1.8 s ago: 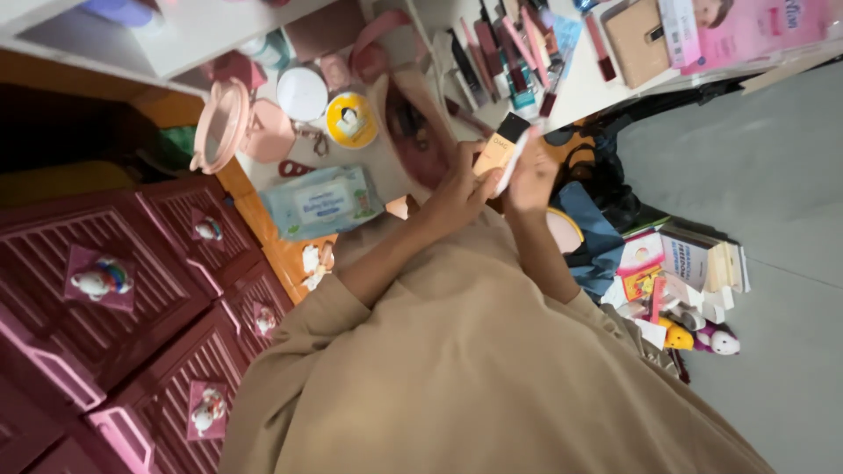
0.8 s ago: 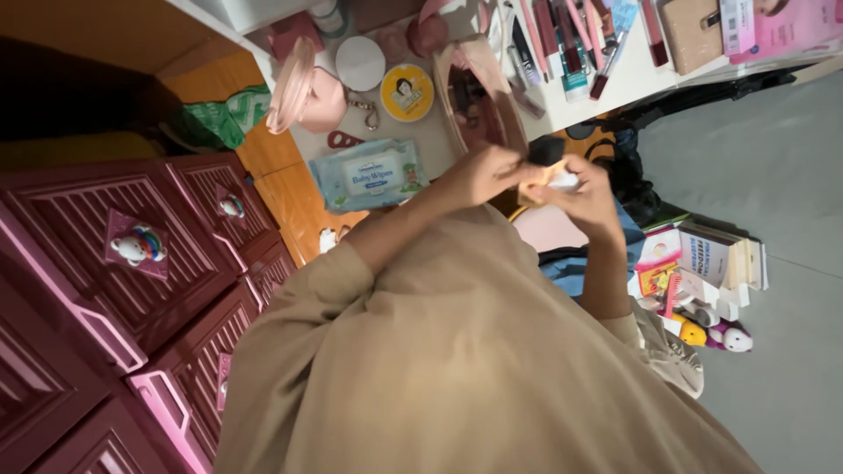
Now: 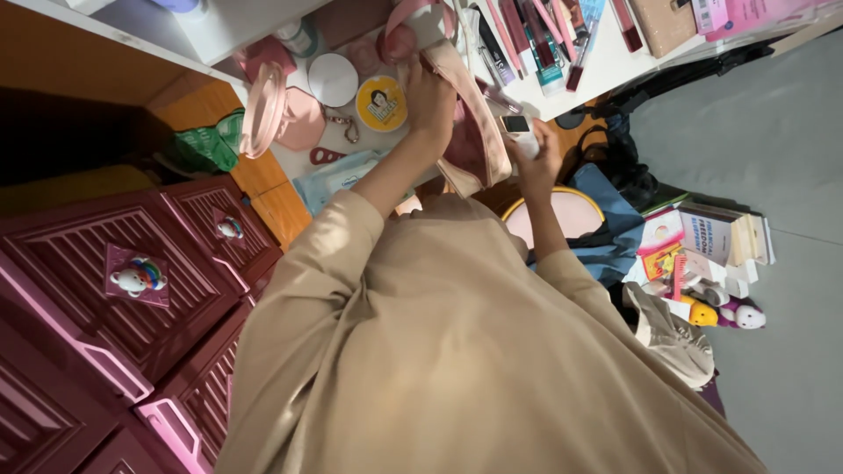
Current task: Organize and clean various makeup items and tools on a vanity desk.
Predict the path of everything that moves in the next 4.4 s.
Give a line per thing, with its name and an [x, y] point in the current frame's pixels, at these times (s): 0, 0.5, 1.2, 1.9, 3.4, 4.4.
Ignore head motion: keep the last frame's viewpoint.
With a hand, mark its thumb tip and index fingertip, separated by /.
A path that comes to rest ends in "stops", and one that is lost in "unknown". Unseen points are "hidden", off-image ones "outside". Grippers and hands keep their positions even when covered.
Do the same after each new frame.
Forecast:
white wet wipe: [529, 142] [577, 155] [547, 127] [540, 122] [506, 223] [485, 190]
black square compact: hidden [493, 124] [523, 145] hidden [415, 182] [435, 150]
left hand: [438, 83]/[441, 71] [473, 154]/[472, 92] [509, 168]/[527, 110] [518, 176]/[525, 114] [410, 168]/[410, 155] [454, 170]/[439, 119]
right hand: [507, 140]/[532, 120] [603, 157]/[584, 136] [545, 152]/[547, 118] [548, 147]/[560, 96] [499, 188]/[490, 181] [474, 155]/[470, 141]

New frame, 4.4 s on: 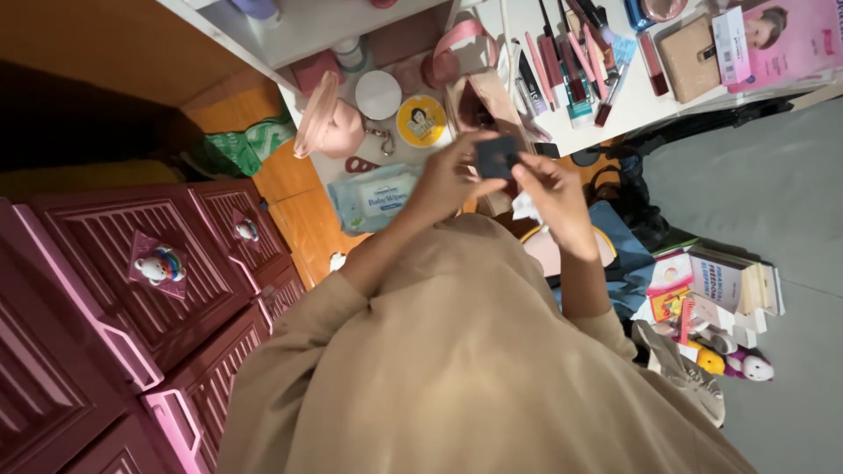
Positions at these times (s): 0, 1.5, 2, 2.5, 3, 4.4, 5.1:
white wet wipe: [524, 205] hidden hidden hidden [516, 183] [506, 129] [524, 108]
black square compact: [497, 157] outside stops
small round dark cosmetic jar: hidden hidden hidden hidden [476, 147] [494, 146] [523, 137]
pink makeup pouch: [485, 121] [458, 125] [464, 134] [458, 139] [472, 116] stops
left hand: [500, 182]/[492, 134] [454, 155]/[416, 117] [450, 165]/[427, 129] [450, 173]/[416, 133] [488, 171]/[495, 124] [507, 165]/[501, 124] [513, 133]/[521, 125]
right hand: [519, 171]/[514, 158] outside [456, 148]/[452, 119] [459, 138]/[452, 116] [519, 132]/[494, 148] [522, 175]/[511, 133] [552, 141]/[556, 109]

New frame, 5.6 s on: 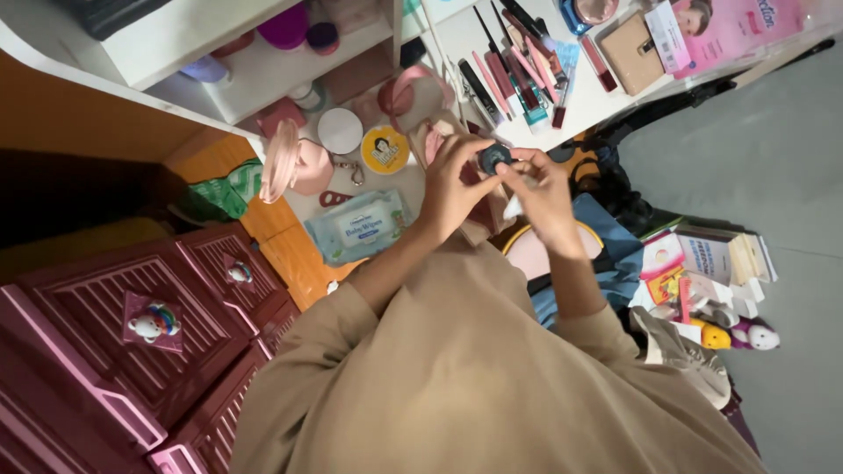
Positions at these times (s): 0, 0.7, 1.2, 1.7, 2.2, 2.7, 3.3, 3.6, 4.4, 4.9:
white wet wipe: [514, 205] hidden hidden [529, 190] hidden hidden [572, 235] [564, 222] [391, 341] [372, 354]
pink lip gloss tube with maroon cap: [473, 138] [473, 138] [473, 138] [473, 138] [473, 138] [494, 137] [567, 147] [534, 158] [313, 353] [293, 408]
pink makeup pouch: [445, 147] [431, 180] [435, 173] [442, 178] [444, 179] [427, 162] stops
left hand: [502, 175]/[489, 144] [422, 207]/[389, 176] [429, 208]/[398, 173] [434, 192]/[396, 169] [426, 196]/[400, 168] [421, 178]/[385, 152] [544, 126]/[548, 93] [514, 134]/[516, 99] [305, 340]/[303, 323] [308, 394]/[313, 390]
right hand: [507, 165]/[507, 154] [396, 36]/[399, 31] [412, 31]/[408, 29] [514, 161]/[514, 164] [534, 189]/[531, 192] [518, 157]/[511, 147] [584, 185]/[548, 188] [553, 199]/[548, 186] [362, 314]/[359, 309] [348, 354]/[338, 351]

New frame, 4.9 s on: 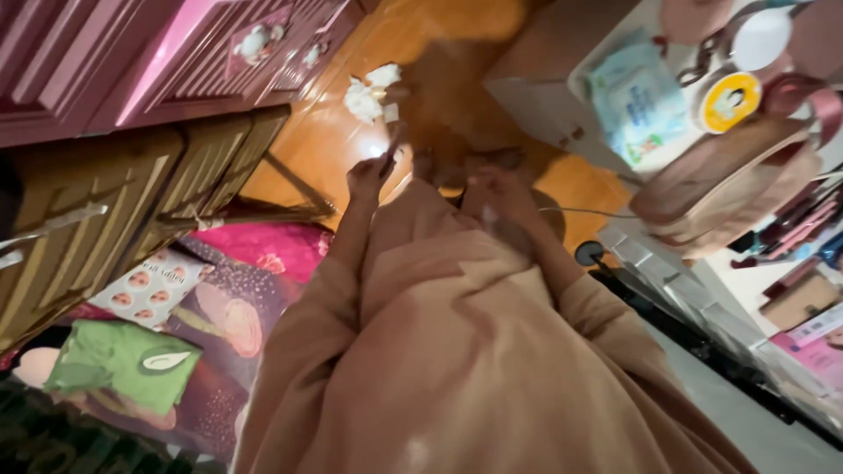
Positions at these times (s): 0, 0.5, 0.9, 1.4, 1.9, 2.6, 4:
white wet wipe: [490, 213] [514, 205] [537, 196] [626, 257] [779, 299] outside [807, 249]
pink lip gloss tube with maroon cap: [390, 155] [430, 130] [463, 110] hidden hidden hidden hidden
rose lip cream tube with black cap: hidden hidden hidden hidden hidden outside [823, 187]
left hand: [386, 155]/[387, 157] [363, 159]/[358, 157] [372, 136]/[361, 122] [493, 107]/[506, 93] [825, 236]/outside outside outside/[842, 183]
right hand: [478, 189]/[472, 176] [525, 184]/[517, 175] [535, 204]/[541, 182] [625, 255]/[636, 242] [794, 278]/[782, 280] outside [796, 231]/[797, 220]

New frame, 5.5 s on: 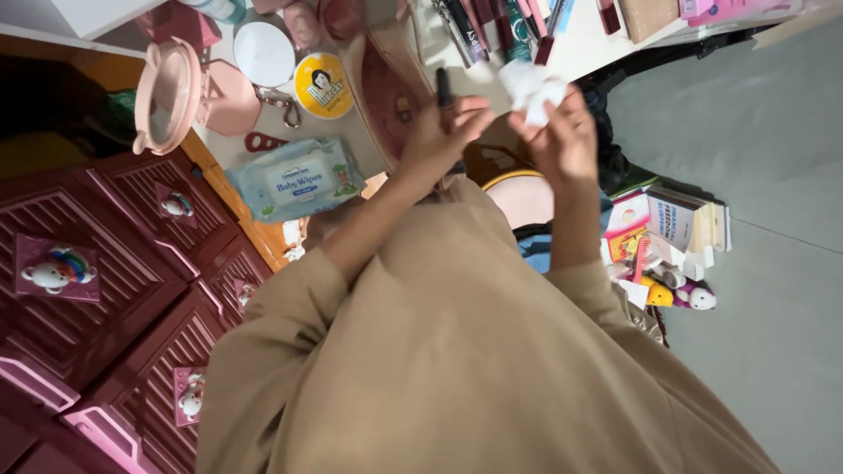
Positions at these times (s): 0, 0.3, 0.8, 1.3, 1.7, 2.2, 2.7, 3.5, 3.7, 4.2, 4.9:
white wet wipe: [532, 90] [524, 124] [582, 104] [539, 119] [517, 139] [505, 153] [508, 168] [519, 155] [513, 151] [497, 140] [492, 173]
rose lip cream tube with black cap: [445, 108] [468, 93] [516, 101] [526, 118] [505, 107] [503, 97] [501, 105] [515, 129] [519, 131] [505, 124] [484, 115]
left hand: [487, 117]/[482, 108] [518, 112]/[469, 109] [506, 65]/[540, 62] [541, 94]/[552, 44] [515, 71]/[547, 85] [508, 59]/[548, 82] [497, 60]/[538, 84] [515, 112]/[519, 99] [521, 119]/[535, 95] [509, 114]/[527, 102] [476, 69]/[498, 64]
right hand: [549, 101]/[547, 80] [558, 123]/[541, 118] [590, 116]/[591, 95] [547, 108]/[530, 108] [507, 142]/[513, 110] [504, 140]/[509, 112] [510, 155]/[509, 136] [536, 139]/[520, 142] [518, 152]/[514, 138] [502, 133]/[490, 137] [493, 172]/[494, 147]

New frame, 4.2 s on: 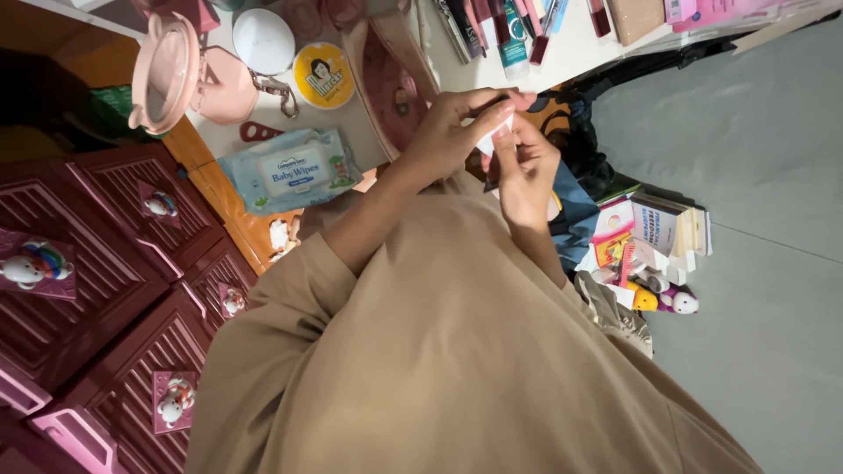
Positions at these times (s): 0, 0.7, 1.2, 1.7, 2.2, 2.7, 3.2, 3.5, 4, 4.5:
white wet wipe: [495, 134] [490, 167] [494, 156] [535, 137] [528, 140] [489, 183] [469, 187] [495, 178] [505, 194] [506, 160]
rose lip cream tube with black cap: [504, 118] [484, 108] [484, 111] [497, 121] [494, 122] [448, 155] [433, 153] [400, 123] [408, 127] [494, 116]
left hand: [508, 106]/[526, 96] [477, 61]/[498, 57] [471, 73]/[489, 66] [464, 85]/[483, 81] [458, 95]/[473, 90] [430, 146]/[428, 128] [437, 157]/[413, 105] [410, 117]/[381, 85] [412, 130]/[380, 85] [428, 152]/[398, 102]
right hand: [500, 127]/[488, 131] [490, 166]/[492, 141] [508, 147]/[490, 149] [547, 131]/[523, 138] [542, 137]/[519, 144] [490, 187]/[489, 168] [463, 183]/[463, 180] [492, 164]/[490, 166] [506, 168]/[498, 183] [505, 161]/[504, 160]

